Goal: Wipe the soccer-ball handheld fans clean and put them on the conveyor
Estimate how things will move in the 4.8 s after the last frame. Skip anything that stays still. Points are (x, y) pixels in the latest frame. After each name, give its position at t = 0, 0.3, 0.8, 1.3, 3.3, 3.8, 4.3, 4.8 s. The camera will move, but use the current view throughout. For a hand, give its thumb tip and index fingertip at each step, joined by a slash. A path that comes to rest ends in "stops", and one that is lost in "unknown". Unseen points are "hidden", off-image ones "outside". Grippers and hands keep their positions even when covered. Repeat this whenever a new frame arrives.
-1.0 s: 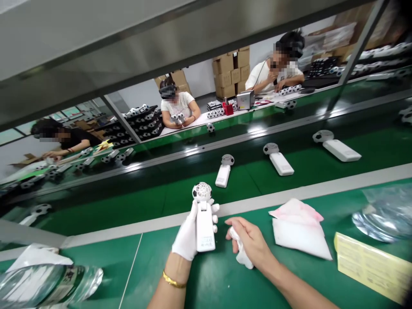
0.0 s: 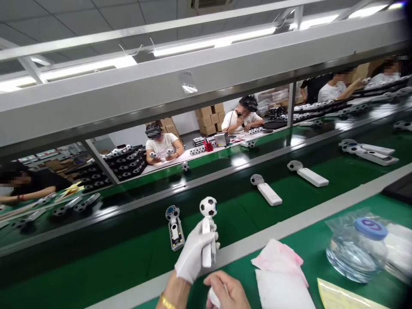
soccer-ball handheld fan: (208, 232) outside outside outside outside outside outside outside
crumpled white wiping cloth: (214, 298) outside outside hidden outside (223, 277) (241, 305) (203, 299)
left hand: (216, 233)/(213, 223) (202, 291)/(198, 295) outside/(209, 301) unknown
right hand: (212, 273)/(205, 292) (216, 273)/(211, 289) (223, 268)/(219, 275) (194, 298)/(182, 289) (198, 296)/(188, 285) (211, 252)/(205, 249) (197, 281)/(190, 294) (200, 271)/(192, 257)

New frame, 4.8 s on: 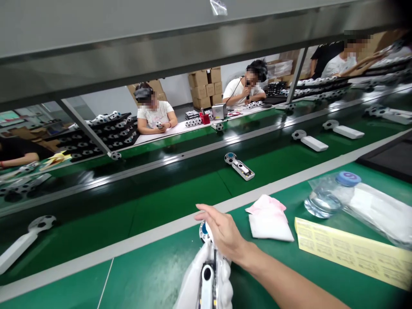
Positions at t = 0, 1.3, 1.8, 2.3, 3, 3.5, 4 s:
soccer-ball handheld fan: (207, 268) hidden (199, 254) (206, 245) (202, 258) (204, 265) (208, 255)
crumpled white wiping cloth: (210, 232) (229, 241) (197, 237) (219, 217) (214, 230) (215, 231) (221, 224)
right hand: (206, 214)/(198, 206) (221, 223)/(217, 220) (192, 221)/(184, 214) (214, 202)/(212, 200) (210, 212)/(205, 208) (209, 209)/(205, 209) (223, 201)/(219, 201)

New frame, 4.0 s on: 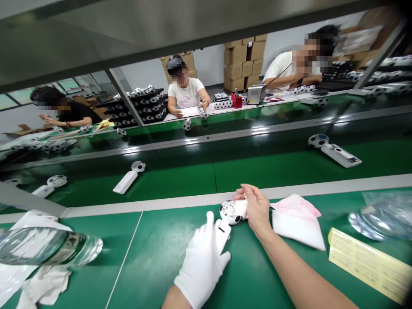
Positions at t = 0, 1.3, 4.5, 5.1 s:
soccer-ball handheld fan: (223, 231) (218, 229) (240, 160) (240, 160)
soccer-ball handheld fan: (129, 178) (129, 178) (201, 192) (217, 223)
crumpled white wiping cloth: (240, 209) hidden (246, 221) (249, 225)
left hand: (225, 256)/(221, 223) (217, 232)/(217, 211) (197, 183)/(207, 188) (206, 205)/(223, 208)
right hand: (247, 188)/(242, 187) (213, 229)/(199, 221) (252, 211)/(246, 215) (252, 216)/(249, 217)

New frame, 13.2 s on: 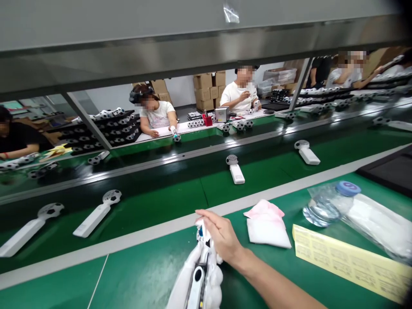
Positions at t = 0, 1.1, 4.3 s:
soccer-ball handheld fan: (201, 268) (207, 266) (238, 167)
soccer-ball handheld fan: (97, 214) (97, 214) (206, 260)
crumpled white wiping cloth: (206, 232) (228, 217) (209, 228)
left hand: (203, 248)/(215, 250) (207, 240)/(221, 245) (221, 261)/(216, 259)
right hand: (205, 218)/(197, 212) (225, 200)/(224, 199) (197, 219)/(193, 225)

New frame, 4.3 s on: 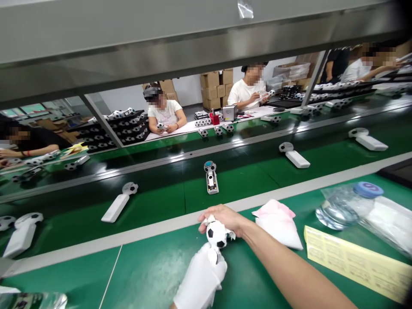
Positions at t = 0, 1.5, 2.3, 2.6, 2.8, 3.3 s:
soccer-ball handheld fan: (214, 255) (221, 261) (196, 187) stops
soccer-ball handheld fan: (120, 203) (120, 203) (120, 203) (154, 193) (167, 198) (211, 255)
crumpled white wiping cloth: (217, 225) (223, 219) (228, 225) (225, 225) (225, 226) (232, 220)
left hand: (229, 257)/(224, 256) (223, 251)/(225, 260) (191, 186)/(181, 176) (164, 195)/(157, 188) (172, 198)/(173, 198) (198, 258)/(207, 261)
right hand: (205, 216)/(201, 222) (218, 205)/(214, 207) (223, 203)/(220, 203) (221, 204)/(216, 207) (220, 204)/(215, 207) (229, 199)/(224, 200)

